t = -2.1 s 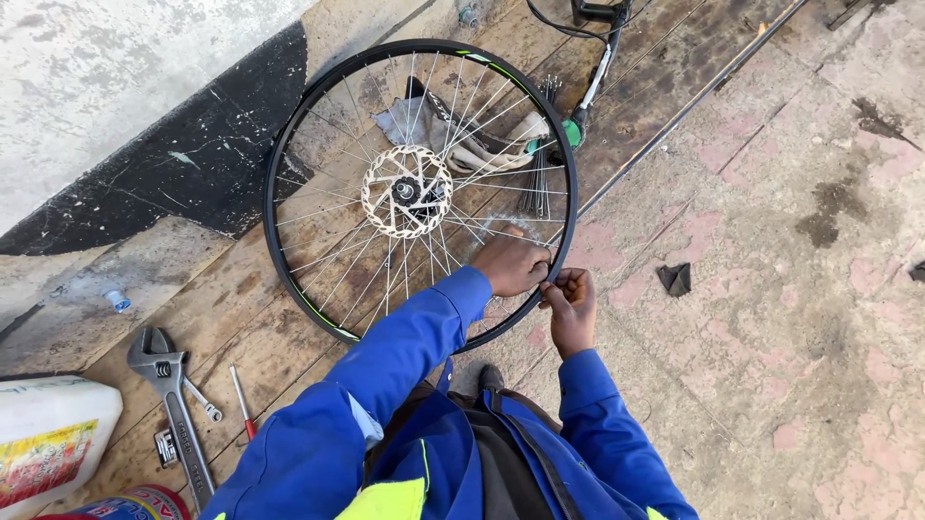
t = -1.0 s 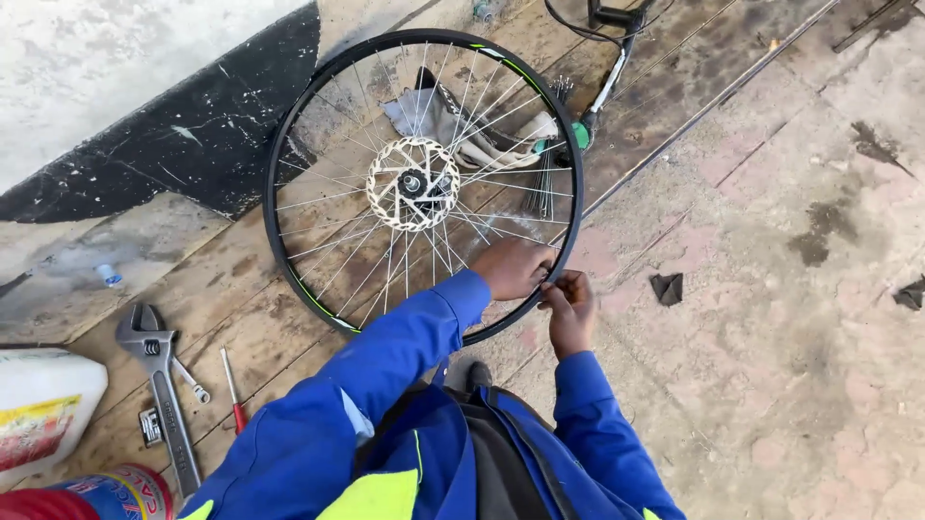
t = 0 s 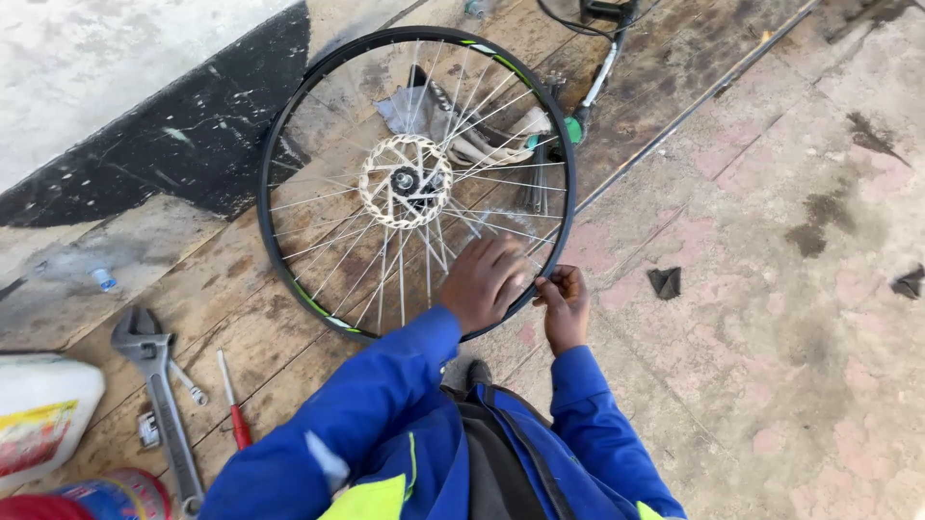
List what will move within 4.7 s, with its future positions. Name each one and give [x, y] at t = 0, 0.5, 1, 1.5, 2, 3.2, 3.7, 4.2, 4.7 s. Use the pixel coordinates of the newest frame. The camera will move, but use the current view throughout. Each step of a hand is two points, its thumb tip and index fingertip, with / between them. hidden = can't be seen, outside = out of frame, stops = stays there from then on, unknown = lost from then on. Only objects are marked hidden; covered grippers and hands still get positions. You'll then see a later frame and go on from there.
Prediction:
small metal spoke wrench: [522, 274] [510, 275] [497, 276] [483, 276] hidden hidden hidden hidden hidden
left hand: [521, 277]/[523, 267] [504, 305]/[501, 298] [453, 227]/[476, 210] [490, 267]/[493, 258] [520, 285]/[515, 281] stops
right hand: [540, 279]/[546, 273] [542, 275]/[555, 270] [536, 276]/[548, 273] [536, 274]/[546, 271] [534, 288]/[531, 293] stops

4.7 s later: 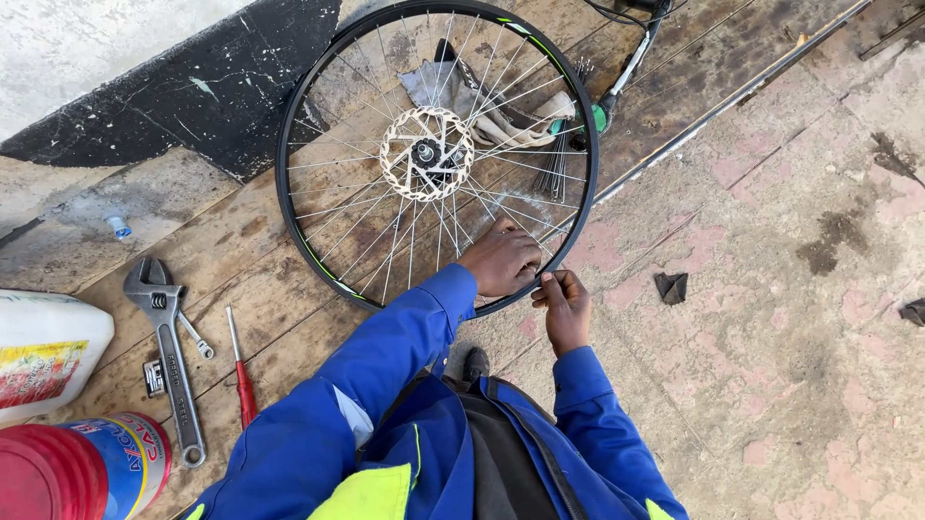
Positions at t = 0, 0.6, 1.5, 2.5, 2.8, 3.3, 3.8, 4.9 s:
left hand: [533, 268]/[524, 270] [519, 269]/[520, 268] [538, 271]/[532, 270] [532, 274]/[530, 269] [525, 289]/[535, 271] [527, 300]/[533, 271] stops
right hand: [549, 274]/[541, 282] [563, 262]/[555, 269] [529, 282]/[543, 280] stops

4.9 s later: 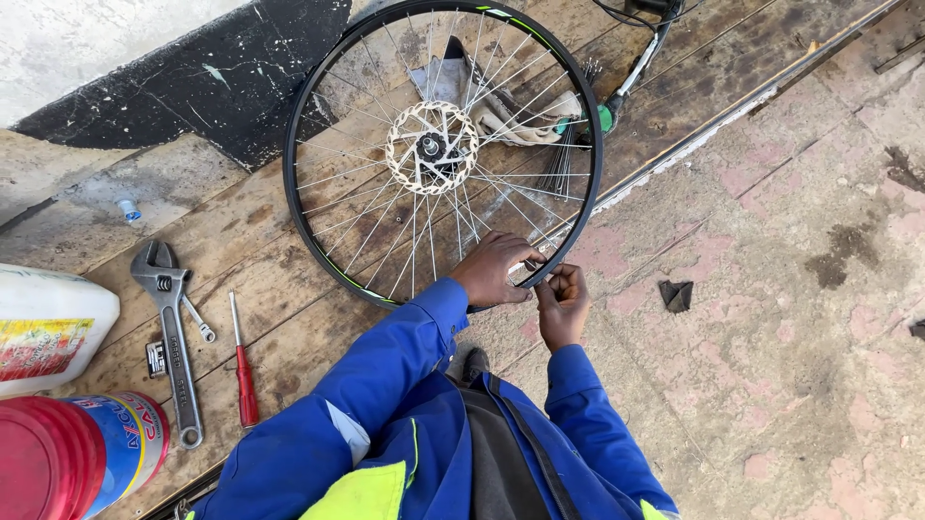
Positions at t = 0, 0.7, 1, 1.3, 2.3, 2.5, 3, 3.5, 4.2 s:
left hand: [531, 294]/[538, 263] [530, 297]/[536, 265] [530, 298]/[536, 265] [529, 297]/[536, 265] [528, 294]/[537, 264] [528, 296]/[535, 265] [529, 295]/[537, 266] [529, 297]/[538, 266] [538, 265]/[536, 263]

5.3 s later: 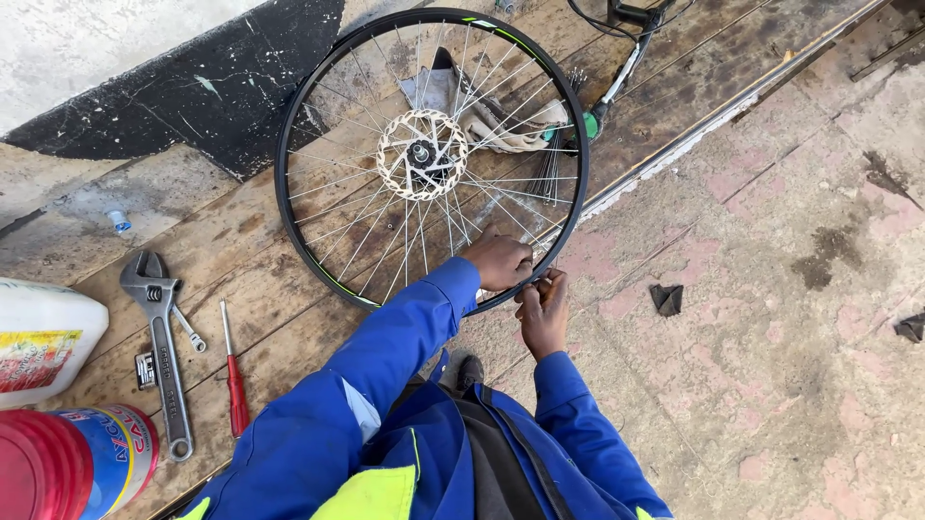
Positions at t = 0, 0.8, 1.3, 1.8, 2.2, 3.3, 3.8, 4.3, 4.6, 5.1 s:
left hand: [529, 262]/[524, 268] [525, 271]/[529, 270] [527, 269]/[522, 271] [532, 269]/[515, 274] [525, 269]/[524, 272] [524, 274]/[515, 275] [523, 272]/[515, 277] [523, 271]/[507, 280] [522, 271]/[508, 279] [538, 254]/[538, 251]
right hand: [530, 290]/[536, 275] [523, 285]/[531, 282] [520, 286]/[532, 283] [537, 289]/[537, 280] [532, 283]/[532, 281] [542, 289]/[543, 278] [538, 279]/[540, 275] [536, 281]/[539, 277] [536, 281]/[538, 277] [562, 257]/[567, 250]

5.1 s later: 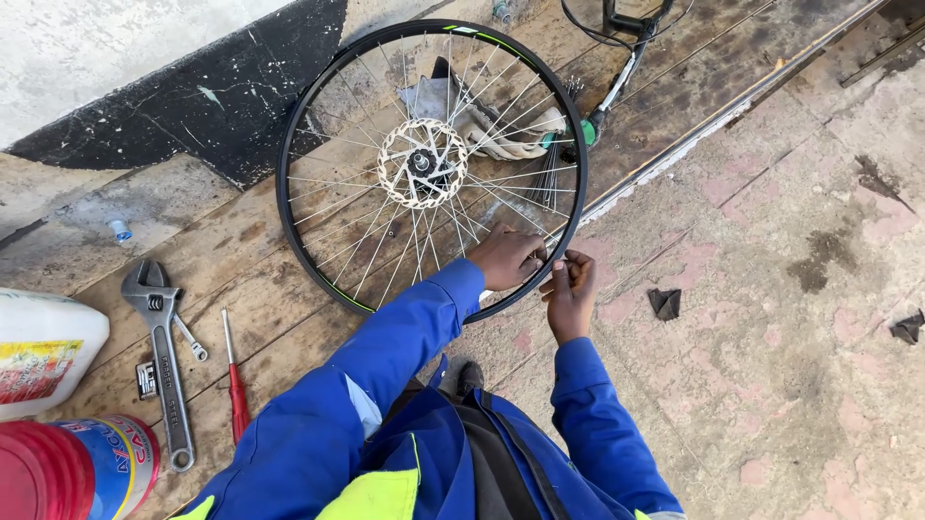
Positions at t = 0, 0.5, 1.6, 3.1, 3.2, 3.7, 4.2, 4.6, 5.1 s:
right hand: [561, 264]/[566, 256] [542, 281]/[535, 281] [540, 282]/[534, 280] [539, 282]/[533, 281] [539, 280]/[532, 281] [548, 271]/[550, 279] [535, 281]/[548, 271] stops

